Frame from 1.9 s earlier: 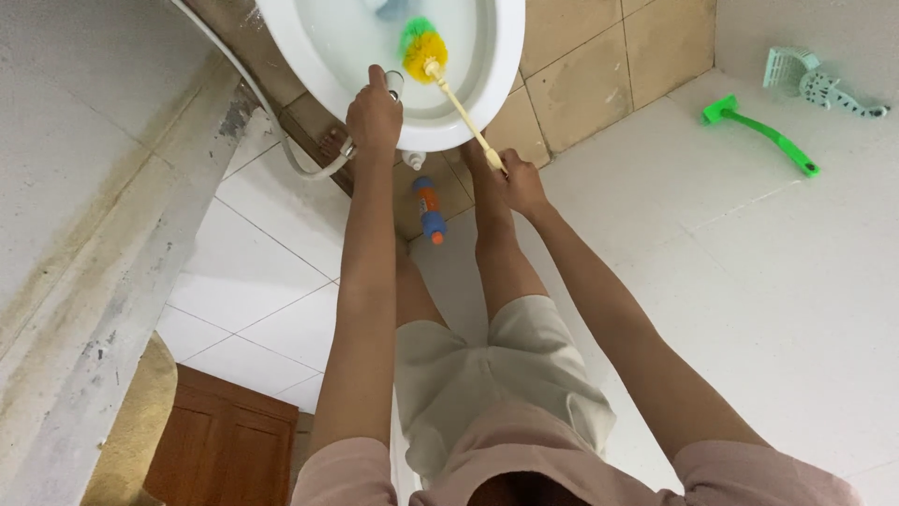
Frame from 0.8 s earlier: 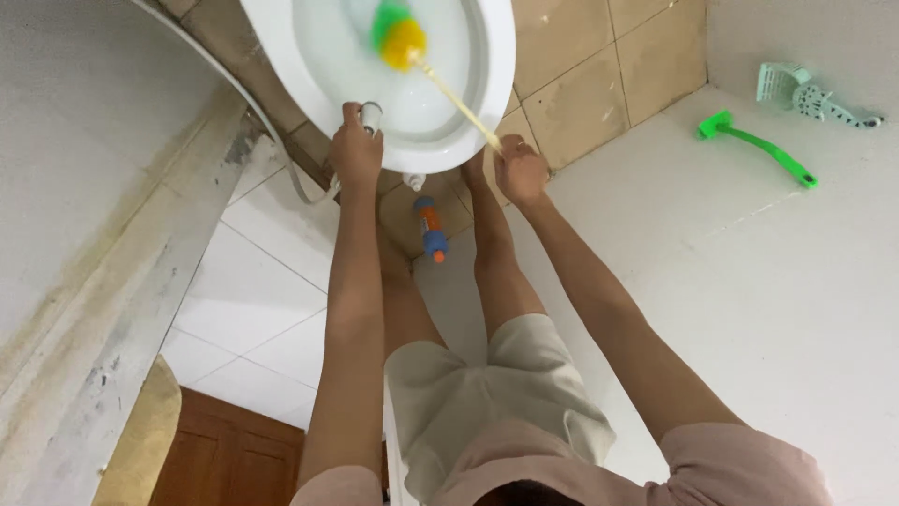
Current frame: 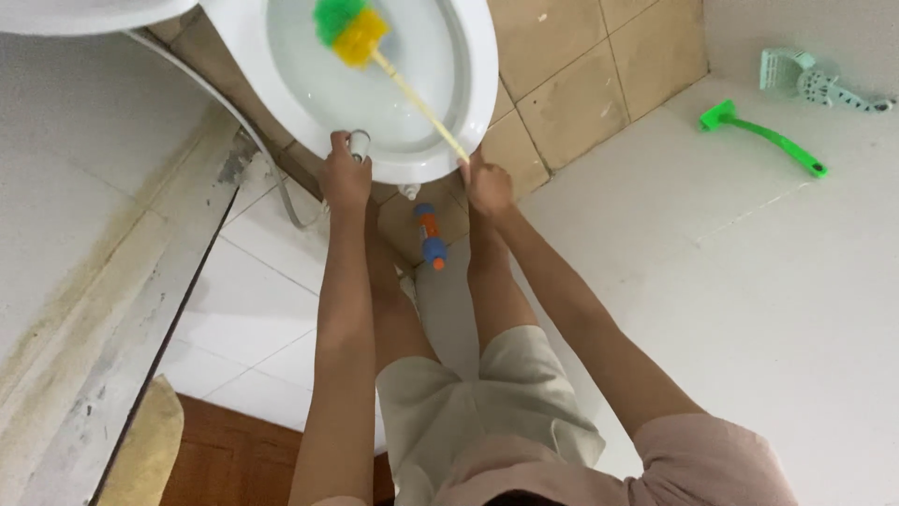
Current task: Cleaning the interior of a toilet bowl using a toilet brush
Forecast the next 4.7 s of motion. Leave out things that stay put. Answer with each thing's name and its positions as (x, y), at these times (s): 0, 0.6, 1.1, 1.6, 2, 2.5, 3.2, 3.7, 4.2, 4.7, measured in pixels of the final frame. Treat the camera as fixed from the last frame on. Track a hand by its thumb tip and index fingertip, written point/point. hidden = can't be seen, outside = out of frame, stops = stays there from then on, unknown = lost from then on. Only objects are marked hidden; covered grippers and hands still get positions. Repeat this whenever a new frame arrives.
yellow and green toilet brush: (391, 70) (434, 93) (447, 108) (429, 66) (417, 97) (427, 108) (452, 114) (414, 147) (438, 143) (445, 120)
white bidet sprayer with hose: (358, 148) (362, 149) (393, 145) (370, 148) (371, 157) (361, 158) (390, 146) (326, 132) (371, 154) (383, 146)
left hand: (364, 155)/(347, 135) (367, 159)/(351, 140) (396, 154)/(383, 133) (378, 160)/(362, 142) (377, 162)/(359, 143) (369, 161)/(352, 143) (398, 157)/(378, 138) (338, 144)/(309, 121) (374, 169)/(369, 144) (389, 158)/(374, 134)
right hand: (462, 160)/(476, 165) (476, 180)/(475, 200) (496, 183)/(492, 204) (488, 163)/(501, 169) (491, 168)/(507, 163) (495, 174)/(505, 183) (504, 179)/(504, 202) (482, 201)/(498, 223) (490, 213)/(500, 232) (515, 184)/(501, 156)

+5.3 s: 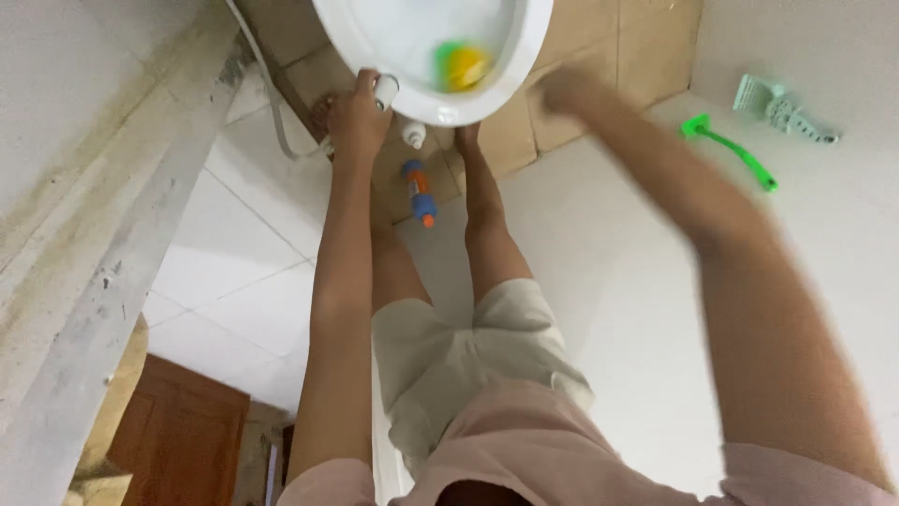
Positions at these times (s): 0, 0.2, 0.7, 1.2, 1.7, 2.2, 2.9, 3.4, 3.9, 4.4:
yellow and green toilet brush: (482, 70) (499, 26) (460, 50) (444, 37) outside outside outside outside outside outside
white bidet sprayer with hose: (384, 94) (385, 94) (357, 104) (315, 113) (288, 139) (273, 124) (270, 128) (333, 68) (297, 39) (347, 41)
left hand: (387, 98)/(377, 76) (384, 102)/(375, 82) (364, 114)/(347, 100) (330, 115)/(312, 111) (305, 128)/(302, 131) (291, 116)/(286, 118) (287, 121)/(280, 126) outside/(252, 13) outside outside
right hand: (545, 96)/(540, 70) (553, 73)/(529, 51) (516, 140)/(516, 128) (504, 142)/(503, 121) (238, 0)/outside outside outside (306, 82)/(326, 56) (305, 64)/(311, 56) (347, 67)/(349, 80)

